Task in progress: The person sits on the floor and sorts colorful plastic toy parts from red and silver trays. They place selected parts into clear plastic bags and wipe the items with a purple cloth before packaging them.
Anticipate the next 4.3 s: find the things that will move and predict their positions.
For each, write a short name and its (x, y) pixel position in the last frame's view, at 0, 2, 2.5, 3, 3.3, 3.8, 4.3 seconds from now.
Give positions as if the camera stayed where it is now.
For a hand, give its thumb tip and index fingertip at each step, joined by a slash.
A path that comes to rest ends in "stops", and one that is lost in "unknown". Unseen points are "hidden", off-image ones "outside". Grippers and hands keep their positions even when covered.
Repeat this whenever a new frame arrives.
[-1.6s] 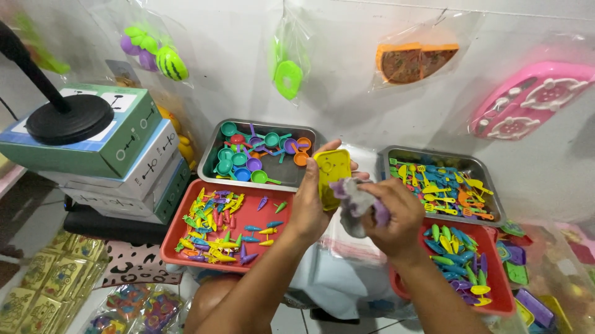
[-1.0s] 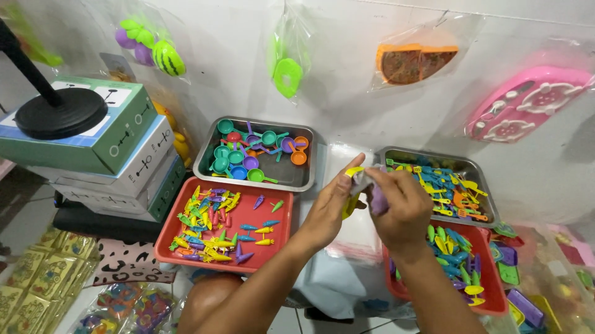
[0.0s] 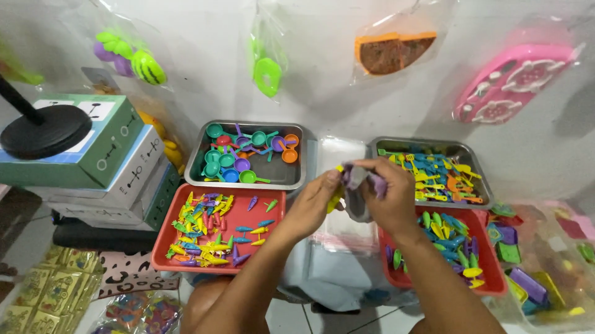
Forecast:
purple and grey cloth: (361, 190) hidden hidden (351, 201) (329, 168) (354, 183) (344, 183)
yellow toy stove: (336, 190) hidden (330, 214) stops
small yellow toy pot: hidden outside outside (452, 181) (355, 169) (376, 187) (369, 185)
right hand: (360, 174)/(358, 161) (561, 268)/(571, 266) outside (471, 179)/(443, 161) (351, 182)/(352, 156) (371, 196)/(373, 173) (364, 198)/(372, 173)

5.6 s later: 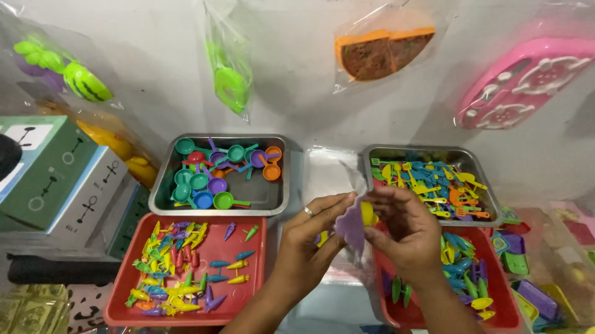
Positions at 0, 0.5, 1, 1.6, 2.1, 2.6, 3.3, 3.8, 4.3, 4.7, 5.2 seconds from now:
purple and grey cloth: (351, 227) (351, 222) (281, 196) (283, 196) (292, 201) (303, 196) (318, 227) (303, 191) (333, 208) (326, 190) (275, 183)
small yellow toy pot: (367, 213) (349, 214) (334, 215) stops
bunch of yellow toy utensils: hidden hidden hidden hidden hidden (441, 172) (326, 193) (309, 173) (341, 190) (308, 178) (279, 167)
left hand: (354, 231)/(354, 197) (344, 221)/(344, 212) (254, 185)/(271, 170) (251, 195)/(267, 179) (260, 201)/(269, 184) (274, 203)/(284, 188) (306, 198)/(318, 184) (284, 186)/(293, 177) (324, 207)/(327, 199) (301, 193)/(300, 179) (286, 192)/(288, 175)
right hand: (363, 230)/(372, 194) (355, 219)/(353, 202) (344, 219)/(340, 198) (430, 203)/(432, 199) (441, 192)/(443, 176) (437, 182)/(447, 178) (313, 192)/(313, 171) (338, 207)/(332, 219) (371, 204)/(361, 228) (400, 219)/(375, 178) (402, 201)/(361, 185)

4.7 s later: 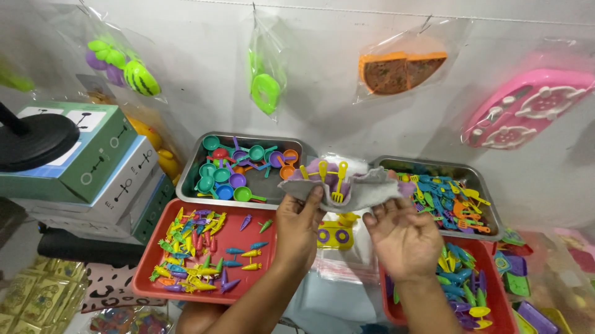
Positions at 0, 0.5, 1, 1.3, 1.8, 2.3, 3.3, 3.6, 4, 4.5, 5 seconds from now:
purple and grey cloth: (342, 187) (297, 178) (323, 192) (341, 193) (347, 203) (351, 212) (328, 215) (324, 207) (367, 204) (351, 218) (348, 220)
bunch of yellow toy utensils: (326, 176) (302, 163) (338, 184) (333, 176) (353, 192) (357, 195) (351, 193) (337, 182) (355, 197) (347, 205) (346, 204)
left hand: (320, 189)/(319, 177) (307, 186)/(309, 172) (332, 202)/(333, 192) (328, 193)/(332, 182) (352, 211)/(351, 202) (345, 212)/(347, 218) (330, 209)/(336, 185) (322, 200)/(323, 179) (345, 217)/(350, 212) (350, 215)/(349, 210) (344, 205)/(347, 209)
right hand: (408, 217)/(387, 180) (411, 202)/(373, 187) (349, 217)/(357, 191) (369, 208)/(373, 203) (361, 217)/(368, 205) (375, 211)/(404, 177) (337, 227)/(360, 176) (342, 216)/(337, 211) (385, 209)/(392, 200) (360, 215)/(369, 198) (360, 218)/(370, 205)

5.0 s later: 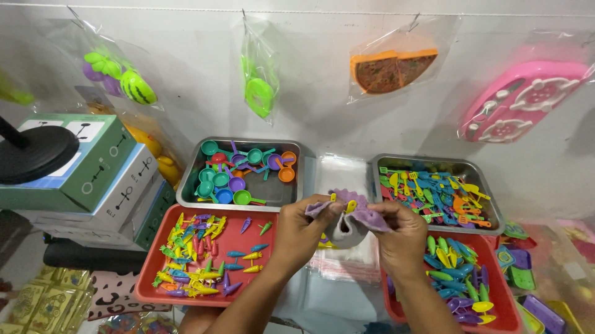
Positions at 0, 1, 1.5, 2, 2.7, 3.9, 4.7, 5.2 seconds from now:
purple and grey cloth: (347, 219) (339, 225) (334, 225) (347, 219) (347, 228) (343, 221) (298, 198) (317, 219)
bunch of yellow toy utensils: (344, 203) (365, 199) (392, 192) (366, 210) (366, 200) (360, 198) stops
left hand: (341, 205)/(345, 209) (352, 219)/(350, 198) (342, 210)/(342, 191) (318, 196)/(346, 200) (349, 214)/(343, 210) (349, 213)/(340, 194) (292, 176)/(287, 165) (304, 189)/(316, 184)
right hand: (359, 217)/(369, 204) (357, 214)/(352, 207) (380, 202)/(376, 196) (368, 207)/(370, 214) (357, 212)/(359, 213) (359, 213)/(355, 214) (362, 213)/(361, 211) (370, 208)/(361, 216)

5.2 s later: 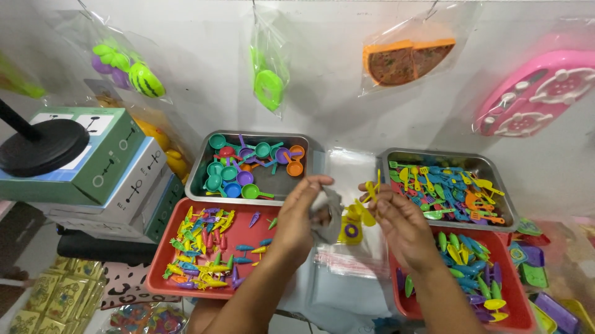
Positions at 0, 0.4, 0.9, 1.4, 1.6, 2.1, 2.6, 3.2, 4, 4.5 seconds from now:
purple and grey cloth: (326, 215) (340, 244) (334, 237) (330, 218) (358, 218) (434, 198) (410, 197) (406, 209) (400, 254) (372, 234)
bunch of yellow toy utensils: (370, 197) (382, 212) (383, 198) (371, 223) (367, 232) (358, 251) stops
left hand: (313, 185)/(326, 179) (358, 210)/(362, 193) (335, 191)/(337, 179) (327, 203)/(340, 172) (349, 221)/(364, 182) (296, 181)/(298, 163) (257, 159)/(245, 156) (259, 160)/(253, 164) (368, 246)/(365, 247) (354, 230)/(354, 237)
right hand: (381, 204)/(371, 212) (384, 218)/(389, 223) (402, 187)/(377, 205) (363, 217)/(353, 197) (355, 239)/(361, 203) (447, 191)/(443, 180) (425, 180)/(431, 176) (424, 184)/(424, 173) (393, 202)/(407, 180) (377, 218)/(381, 196)

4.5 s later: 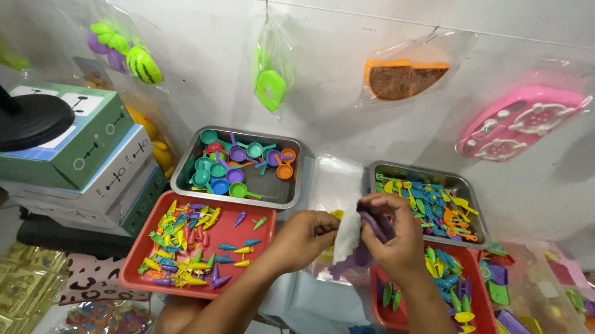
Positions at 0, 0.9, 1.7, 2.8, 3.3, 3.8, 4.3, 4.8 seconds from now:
purple and grey cloth: (358, 239) (357, 232) (367, 230) (372, 223) (409, 217) (443, 206) (462, 212) (390, 230)
teal toy frying pan: (362, 232) (351, 220) (360, 221) (355, 210) (346, 194) (332, 223) (336, 217) hidden
left hand: (340, 236)/(339, 242) (343, 225)/(345, 229) (351, 231)/(357, 233) (348, 224)/(351, 226) (330, 208)/(335, 204) (317, 225)/(319, 215) (299, 210)/(295, 186) (349, 205)/(353, 216)
right hand: (363, 225)/(370, 203) (364, 222)/(360, 206) (370, 222)/(369, 219) (358, 235)/(377, 209) (398, 219)/(413, 200) (458, 211)/(451, 200) (499, 212)/(477, 194) (473, 210)/(416, 197)

